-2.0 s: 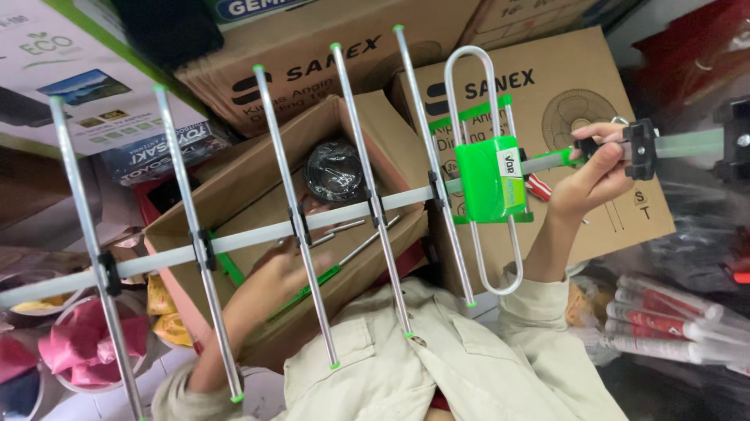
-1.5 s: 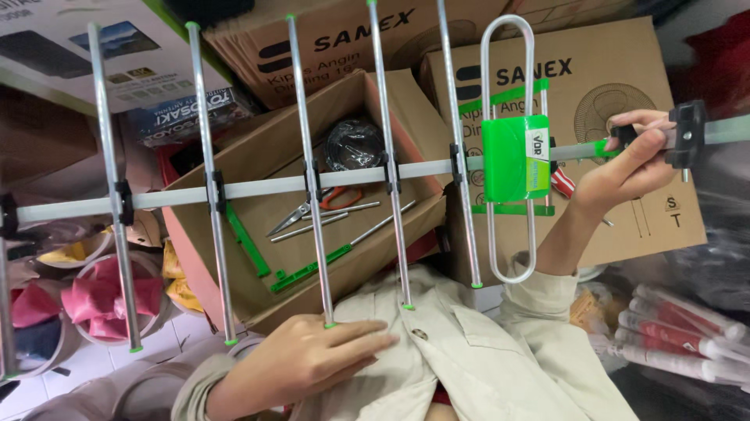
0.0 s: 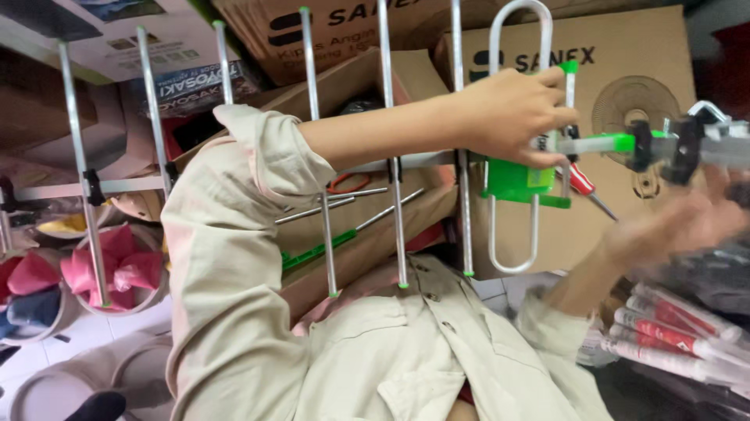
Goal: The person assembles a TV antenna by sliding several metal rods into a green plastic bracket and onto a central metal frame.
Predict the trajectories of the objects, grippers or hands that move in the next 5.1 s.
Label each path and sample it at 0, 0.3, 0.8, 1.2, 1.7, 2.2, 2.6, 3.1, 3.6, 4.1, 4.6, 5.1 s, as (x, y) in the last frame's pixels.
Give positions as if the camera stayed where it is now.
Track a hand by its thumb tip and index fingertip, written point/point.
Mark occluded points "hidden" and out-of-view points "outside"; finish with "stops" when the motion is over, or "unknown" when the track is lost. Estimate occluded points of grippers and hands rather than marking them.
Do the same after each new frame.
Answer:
TV antenna with green plastic housing: (516, 166) (517, 168) (516, 179) (516, 175) (515, 180) (519, 181) (514, 184) (517, 186) (513, 185) (504, 188) (509, 189) (509, 185)
silver metal rod: (352, 194) (352, 194) (352, 194) (352, 194) (328, 229) (351, 212) (421, 211) (509, 239) (622, 261) (737, 277) (597, 242) (590, 226)
left hand: (556, 164)/(560, 118) (557, 164)/(555, 119) (559, 176)/(550, 134) (559, 172)/(554, 132) (559, 174)/(549, 137) (561, 173)/(562, 135) (552, 176)/(551, 142) (555, 175)/(547, 144) (550, 177)/(552, 147) (523, 174)/(535, 146) (524, 171)/(544, 141) (535, 175)/(544, 143)
right hand: (699, 202)/outside (564, 218)/(558, 217) (433, 196)/(424, 184) (407, 205)/(400, 196) (389, 203)/(384, 194) (391, 215)/(386, 206) (458, 218)/(454, 201) (536, 256)/(541, 246) (656, 294)/(665, 297) (652, 285)/(657, 267) (594, 272)/(604, 263) (583, 244)/(598, 238)

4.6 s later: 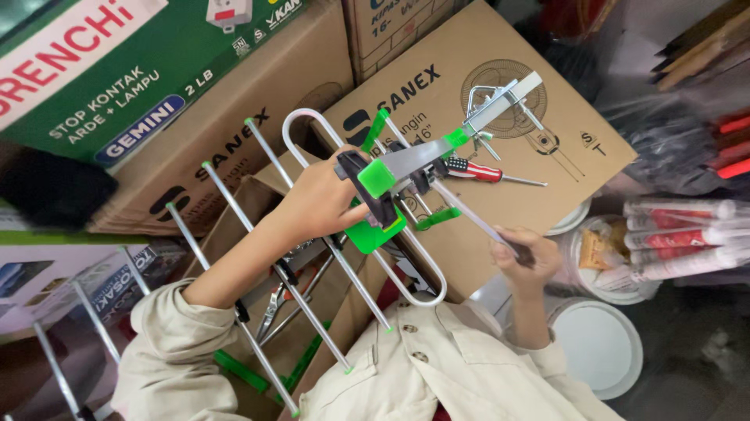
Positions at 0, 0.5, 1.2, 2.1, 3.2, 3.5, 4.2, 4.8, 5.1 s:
TV antenna with green plastic housing: (370, 227) (364, 227) (356, 221) (356, 218) (355, 221) (356, 222) (353, 220) (360, 223) (364, 223)
silver metal rod: (478, 220) (460, 212) (434, 180) (416, 164) (402, 156) (400, 167) (478, 230) (483, 231) (476, 232)
left hand: (372, 207)/(373, 176) (378, 207)/(371, 179) (396, 140)/(406, 133) (385, 120)/(399, 125) (364, 104)/(380, 119) (375, 115)/(390, 130) (395, 139)/(413, 133) (398, 153)/(411, 140) (395, 158)/(408, 139)
right hand: (497, 243)/(502, 230) (473, 226)/(479, 215) (446, 206)/(455, 203) (433, 204)/(463, 183) (448, 197)/(470, 188) (435, 229)/(445, 199) (528, 294)/(505, 257) (522, 290)/(504, 257) (506, 285)/(503, 257)

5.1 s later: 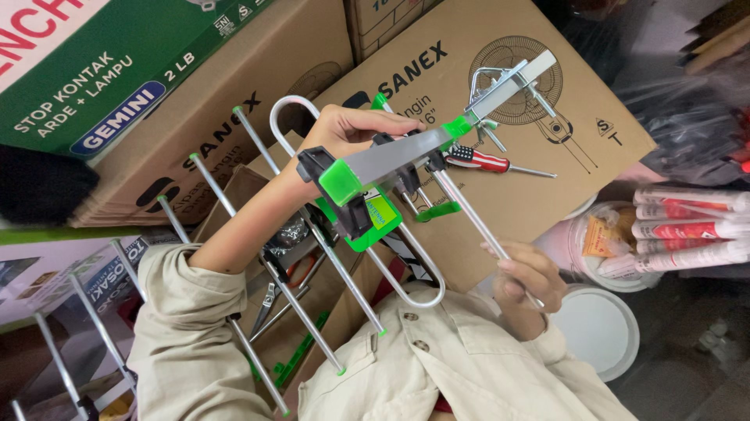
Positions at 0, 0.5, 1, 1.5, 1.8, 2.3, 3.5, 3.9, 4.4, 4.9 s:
silver metal rod: (483, 232) (481, 238) (487, 245) (488, 245) (497, 242) (483, 228) (453, 203) (457, 202) stops
left hand: (395, 146)/(411, 125) (393, 150)/(408, 131) (399, 152)/(412, 135) (399, 150)/(413, 130) (402, 147)/(416, 129) (402, 158)/(416, 131) (401, 166)/(410, 144) (403, 165)/(403, 145) (401, 162)/(400, 146) (392, 161)/(401, 143)
right hand: (513, 289)/(512, 256) (507, 290)/(500, 265) (504, 310)/(496, 277) (515, 311)/(502, 276) (531, 301)/(514, 266) (508, 281)/(501, 257) (420, 176)/(450, 128) (427, 176)/(452, 130) stops

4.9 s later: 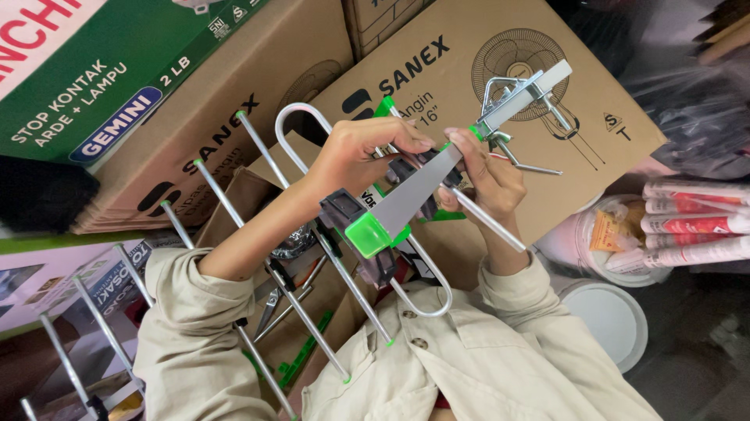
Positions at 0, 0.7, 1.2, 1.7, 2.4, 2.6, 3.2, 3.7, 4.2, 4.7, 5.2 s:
TV antenna with green plastic housing: (373, 210) (363, 220) (358, 223) (359, 219) (374, 225) (376, 225) (375, 224) (371, 223) stops
silver metal rod: (471, 206) (472, 206) (465, 205) (459, 208) (517, 247) (513, 246) (509, 248) (496, 254) (496, 261) (499, 263) (506, 261)
left hand: (399, 163)/(410, 146) (395, 167)/(411, 148) (410, 161)/(408, 147) (401, 164)/(414, 147) (406, 154)/(430, 134) (406, 153)/(427, 134) (410, 156)/(428, 136) (407, 157)/(424, 134) (406, 162)/(426, 138) (416, 163)/(425, 145) (405, 158)/(426, 139)
right hand: (438, 176)/(461, 132) (436, 177)/(461, 130) (434, 184)/(460, 133) (436, 199)/(466, 142) (545, 283)/(542, 254) (539, 286)/(538, 257) (507, 263)/(522, 253) (488, 280)/(491, 271) (487, 276)/(492, 266) (491, 259)/(505, 251) (501, 258)/(518, 251)

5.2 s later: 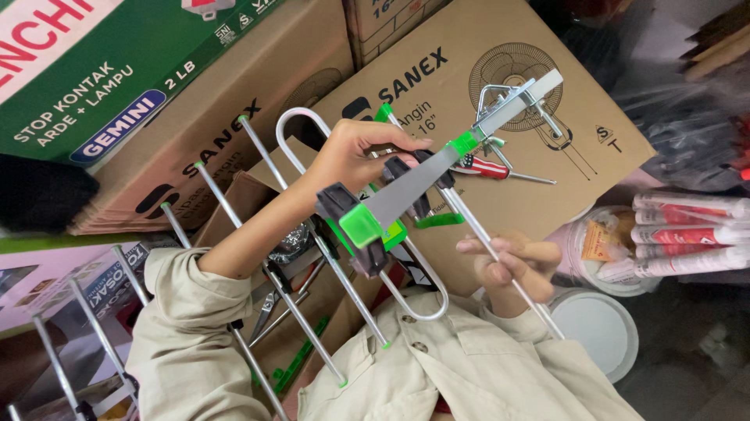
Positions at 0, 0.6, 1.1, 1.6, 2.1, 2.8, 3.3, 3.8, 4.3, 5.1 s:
silver metal rod: (504, 263) (520, 262) (496, 267) (513, 251) (512, 250) (502, 248) (473, 225) (451, 200) (447, 196) (443, 183)
left hand: (405, 162)/(426, 143) (409, 166)/(430, 149) (410, 165)/(425, 145) (408, 167)/(423, 150) (406, 166)/(428, 144) (411, 166)/(430, 142) (418, 169)/(435, 144) (399, 177)/(438, 146) (393, 165)/(429, 146) (407, 163)/(426, 146)
right hand: (498, 260)/(515, 253) (543, 294)/(520, 256) (488, 271)/(512, 268) (516, 258)/(533, 249) (537, 290)/(508, 253) (510, 275)/(497, 251) (459, 235)/(464, 225) (451, 225)/(481, 201) (425, 185)/(450, 138) (432, 184)/(456, 141)

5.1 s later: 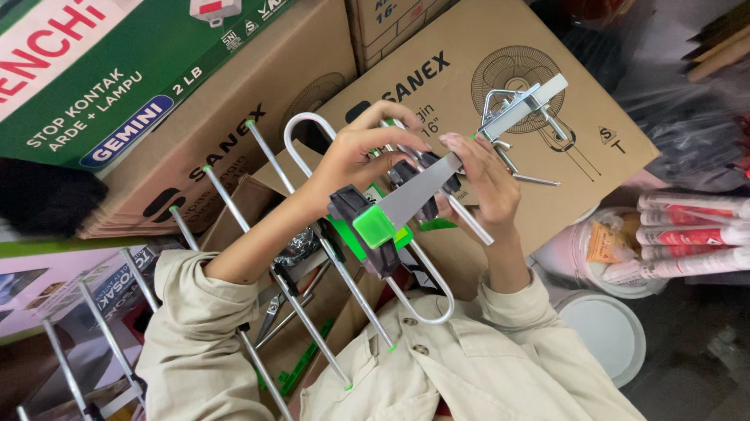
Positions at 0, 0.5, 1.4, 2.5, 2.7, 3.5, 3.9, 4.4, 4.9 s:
silver metal rod: (442, 184) (450, 192) (448, 191) (461, 188) (455, 190) (457, 188) (453, 185) stops
left hand: (407, 164)/(425, 147) (399, 168)/(428, 146) (401, 171)/(431, 145) (398, 168)/(430, 142) (396, 170)/(431, 144) (397, 165)/(424, 140) (400, 163)/(424, 136) (399, 160)/(422, 139) (401, 148)/(424, 139)
right hand: (432, 184)/(455, 141) (431, 184)/(457, 140) (437, 202)/(465, 138) (467, 191)/(465, 143) (448, 202)/(464, 146) (430, 161)/(448, 138) (431, 155)/(440, 123) (430, 157)/(438, 135) (430, 153)/(442, 137)

